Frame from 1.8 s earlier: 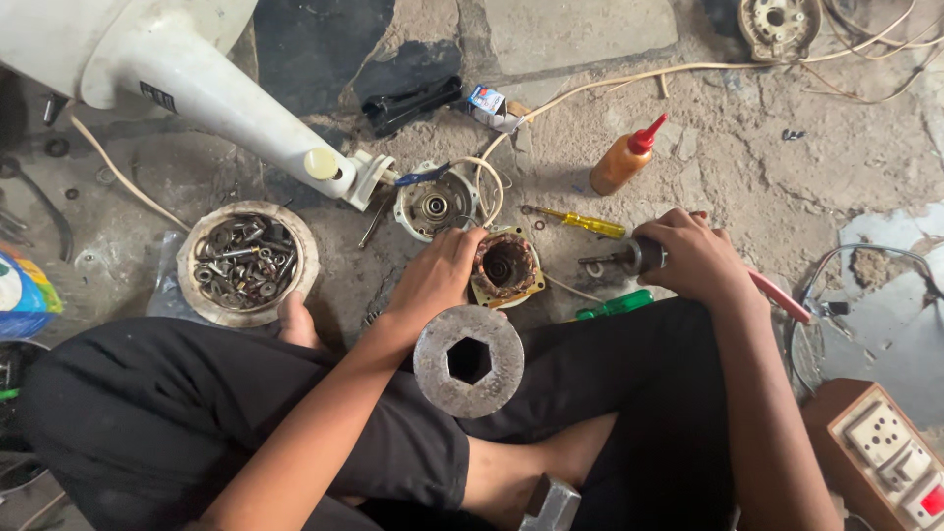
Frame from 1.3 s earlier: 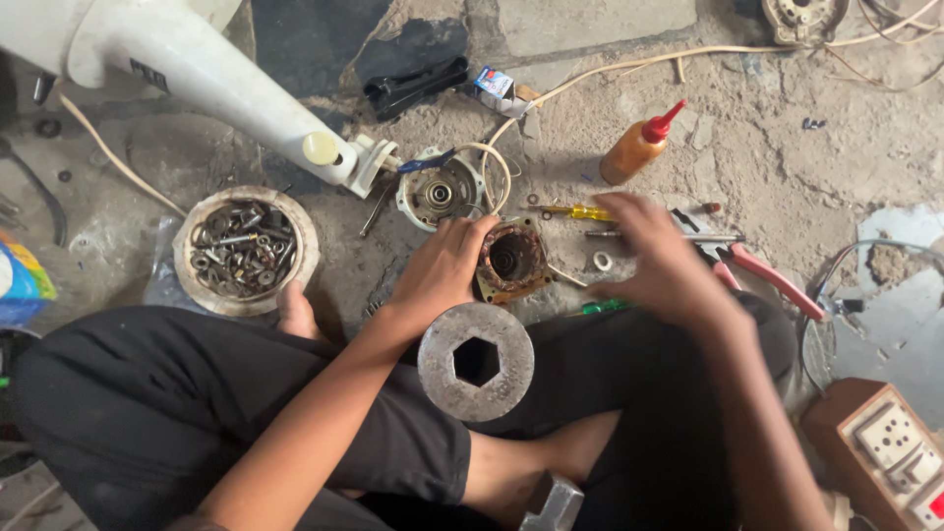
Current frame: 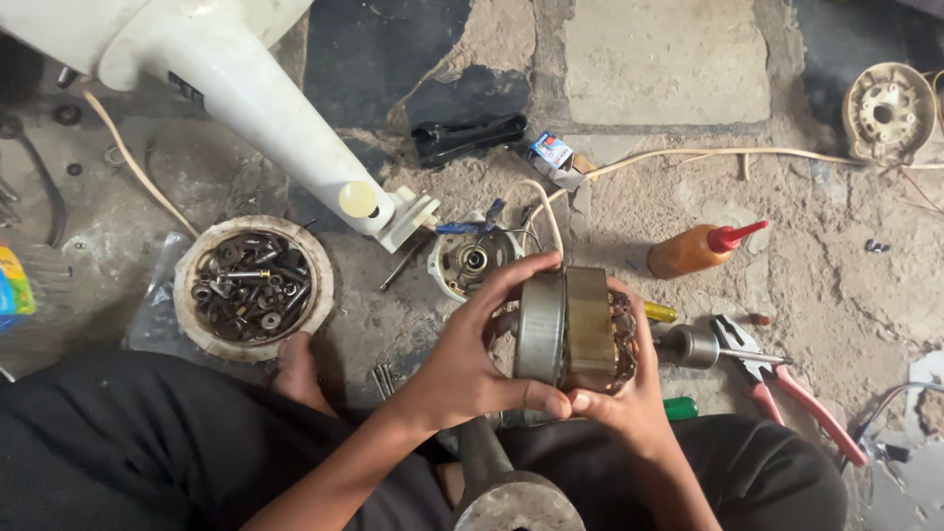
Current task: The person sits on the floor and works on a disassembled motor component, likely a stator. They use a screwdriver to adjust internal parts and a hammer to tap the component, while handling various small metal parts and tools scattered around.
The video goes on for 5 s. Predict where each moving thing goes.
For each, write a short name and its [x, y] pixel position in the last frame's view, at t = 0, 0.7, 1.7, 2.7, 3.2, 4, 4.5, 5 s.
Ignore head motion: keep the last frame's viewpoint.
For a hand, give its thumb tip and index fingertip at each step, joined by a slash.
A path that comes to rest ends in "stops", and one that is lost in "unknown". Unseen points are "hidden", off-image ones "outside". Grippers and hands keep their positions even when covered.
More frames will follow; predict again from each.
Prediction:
copper-wound stator with metal end housing: [575, 330] [568, 356] [562, 360] [555, 358] [564, 354] [546, 354] [549, 369] [555, 389]
left hand: [564, 411]/[556, 260] [565, 436]/[567, 305] [564, 439]/[565, 302] [546, 402]/[555, 304] [543, 310]/[553, 288] [522, 343]/[530, 284] [550, 416]/[559, 335] [538, 444]/[561, 370]
right hand: [572, 398]/[604, 283] [563, 430]/[603, 296] [547, 434]/[583, 314] [532, 426]/[573, 313] [574, 362]/[579, 303] [645, 365]/[645, 282] [611, 369]/[583, 312] [609, 377]/[590, 339]

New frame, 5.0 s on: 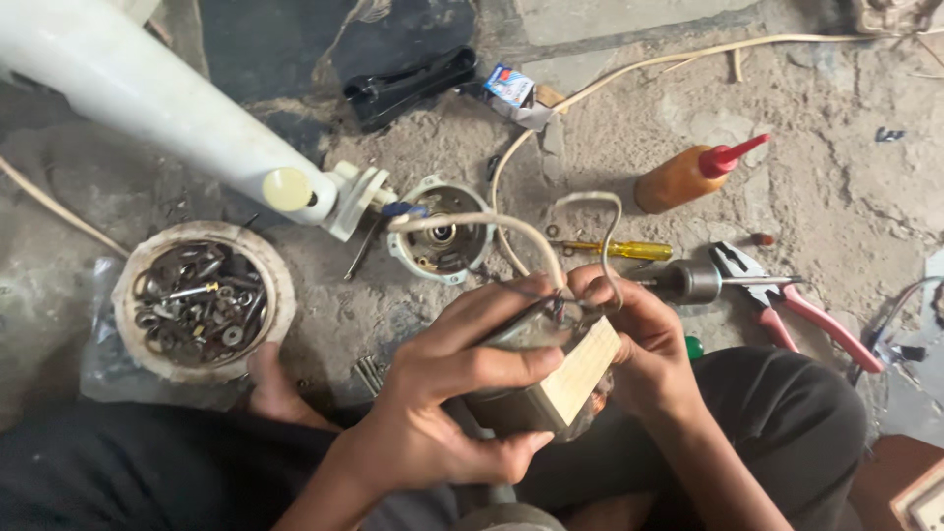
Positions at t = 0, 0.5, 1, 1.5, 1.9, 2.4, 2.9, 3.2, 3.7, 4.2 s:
copper-wound stator with metal end housing: [553, 369] [542, 367] [519, 334] [525, 337] [521, 340] [514, 344] [517, 353] [508, 353] [512, 355] [515, 366]
left hand: [539, 437]/[552, 360] [553, 459]/[542, 349] [543, 399]/[515, 305] [539, 413]/[525, 306] [543, 422]/[521, 307] [548, 423]/[512, 309] [543, 423]/[478, 348] [543, 409]/[501, 291] [540, 405]/[489, 322] [502, 355]/[502, 310]
right hand: [614, 343]/[590, 300] [595, 342]/[567, 308] [524, 405]/[529, 276] [521, 386]/[539, 277] [522, 385]/[527, 283] [521, 380]/[520, 287] [513, 423]/[525, 291] [508, 423]/[521, 293] [508, 423]/[531, 288] [493, 435]/[536, 290]

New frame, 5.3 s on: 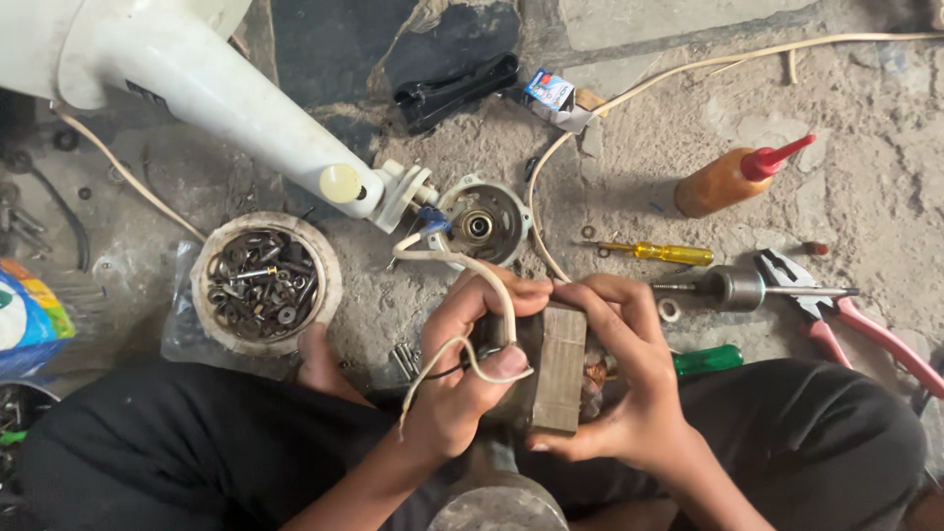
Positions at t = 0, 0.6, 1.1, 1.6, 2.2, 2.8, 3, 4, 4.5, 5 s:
copper-wound stator with metal end housing: [550, 369] [536, 320] [542, 334] [496, 342] [434, 365] [498, 351] [506, 362] [519, 316] [516, 288] [515, 294]
red-handled pliers: [829, 311] [829, 311] [829, 311] [806, 302] [759, 323] [688, 355] [658, 341] [833, 421] [877, 458] [720, 402]
left hand: [527, 358]/[538, 312] [568, 387]/[540, 269] [530, 332]/[530, 263] [429, 287]/[514, 259] [347, 291]/[459, 273] [433, 292]/[514, 267] [459, 321]/[533, 278] [534, 354]/[524, 268] [442, 240]/[502, 228] [444, 245]/[513, 232]
right hand: [531, 437]/[571, 290] [545, 349]/[572, 257] [671, 277]/[647, 255] [818, 311]/[847, 314] [513, 353]/[500, 263] [675, 400]/[681, 329] [678, 397]/[679, 320] [822, 455]/[864, 410] [840, 529]/[832, 472] [728, 467]/[718, 424]

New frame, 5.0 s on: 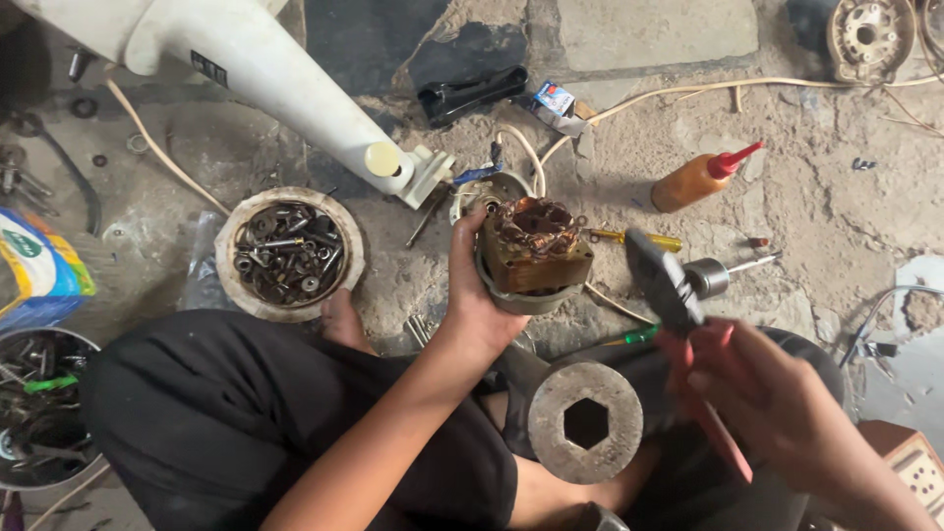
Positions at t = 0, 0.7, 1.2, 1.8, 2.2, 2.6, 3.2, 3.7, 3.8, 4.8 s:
copper-wound stator with metal end housing: [534, 254] [536, 262] [542, 261] [534, 262] [539, 266] [524, 277] [512, 250] [488, 241] [503, 241] [537, 253]
red-handled pliers: [690, 332] [680, 348] [650, 326] [640, 317] [616, 287] [574, 309] [697, 323] [667, 318] [674, 299] [624, 319]
left hand: [476, 210]/[534, 203] [486, 212]/[542, 212] [493, 217]/[542, 219] [498, 209]/[535, 211] [505, 214]/[515, 219] [492, 218]/[519, 224] [455, 217]/[515, 202] [448, 208]/[513, 200] [450, 202]/[522, 201] [481, 217]/[521, 214]
right hand: [698, 378]/[687, 351] [698, 380]/[683, 364] [645, 350]/[639, 323] [652, 365]/[651, 314] [613, 333]/[608, 310] [605, 327]/[602, 309] [707, 362]/[701, 339] [672, 366]/[665, 312] [673, 337]/[663, 284] [596, 369]/[594, 340]

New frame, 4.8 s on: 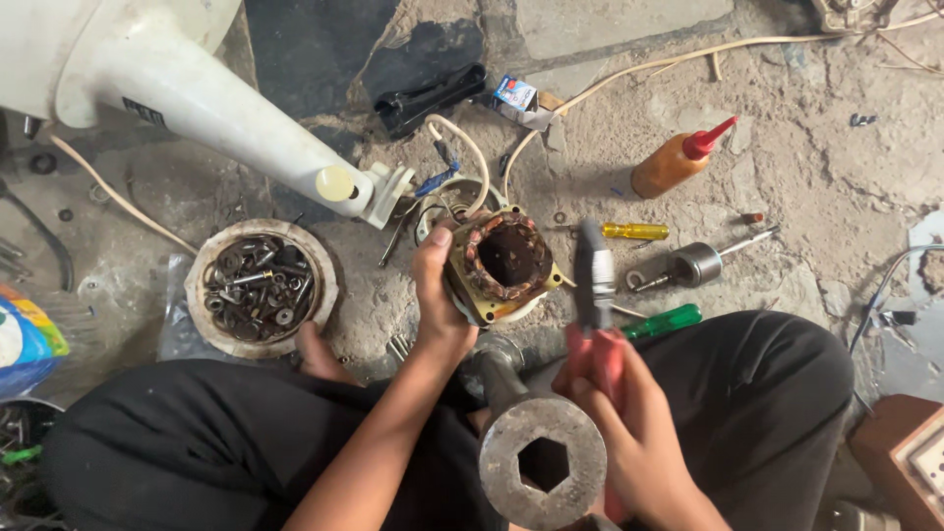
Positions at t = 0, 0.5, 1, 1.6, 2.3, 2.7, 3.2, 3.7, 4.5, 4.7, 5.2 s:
copper-wound stator with metal end housing: [503, 265] [484, 263] [463, 252] [469, 298] [431, 295] [487, 304] [502, 312] [472, 328] [421, 311] [426, 311] [520, 307]
red-handled pliers: [596, 332] [615, 335] [613, 354] [614, 334] [620, 341] [617, 325] [576, 289] [649, 311] [584, 340] [588, 340] [650, 357]
left hand: [438, 235]/[484, 225] [414, 232]/[475, 217] [400, 234]/[481, 214] [422, 237]/[501, 246] [402, 235]/[473, 237] [435, 250]/[482, 244] [460, 263]/[493, 256] [423, 268]/[486, 258] [388, 251]/[461, 251] [394, 251]/[466, 245] [494, 292]/[482, 251]
right hand: [578, 384]/[575, 352] [593, 389]/[586, 354] [594, 410]/[590, 369] [605, 381]/[601, 347] [609, 392]/[607, 353] [633, 372]/[624, 347] [596, 331]/[600, 298] [655, 368]/[668, 316] [612, 408]/[617, 329] [613, 408]/[619, 328] [571, 246]/[515, 271]

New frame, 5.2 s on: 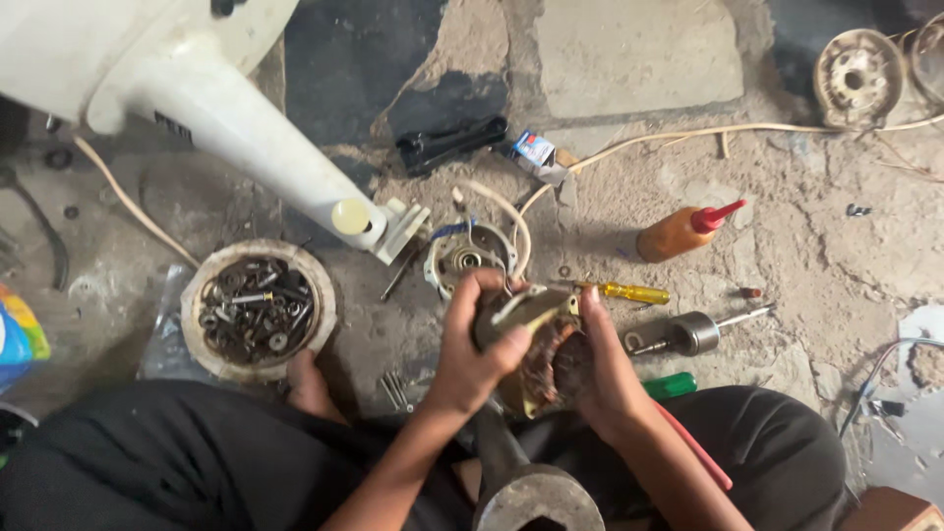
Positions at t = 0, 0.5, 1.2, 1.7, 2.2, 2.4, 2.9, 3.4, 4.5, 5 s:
copper-wound stator with metal end housing: [540, 348] [540, 355] [551, 331] [545, 320] [538, 320] [542, 318] [535, 313] [536, 313] [544, 321] [540, 319]
metal rotor with long shaft: [692, 333] [692, 333] [692, 333] [701, 329] [743, 337] [649, 349] [570, 342] [571, 339] [539, 339] [531, 330]
left hand: [521, 333]/[509, 290] [515, 306]/[511, 307] [531, 330]/[536, 268] [491, 292]/[532, 278] [498, 288]/[524, 266] [505, 293]/[526, 266] [495, 285]/[543, 279] [509, 289]/[520, 281] stops
right hand: [593, 293]/[533, 309] [592, 347]/[547, 301] [603, 296]/[579, 283] [698, 294]/[736, 304] [802, 345]/[755, 318] [647, 367]/[671, 311] [557, 374]/[589, 311] [562, 370]/[612, 323] [615, 385]/[645, 343] [621, 331]/[597, 314]

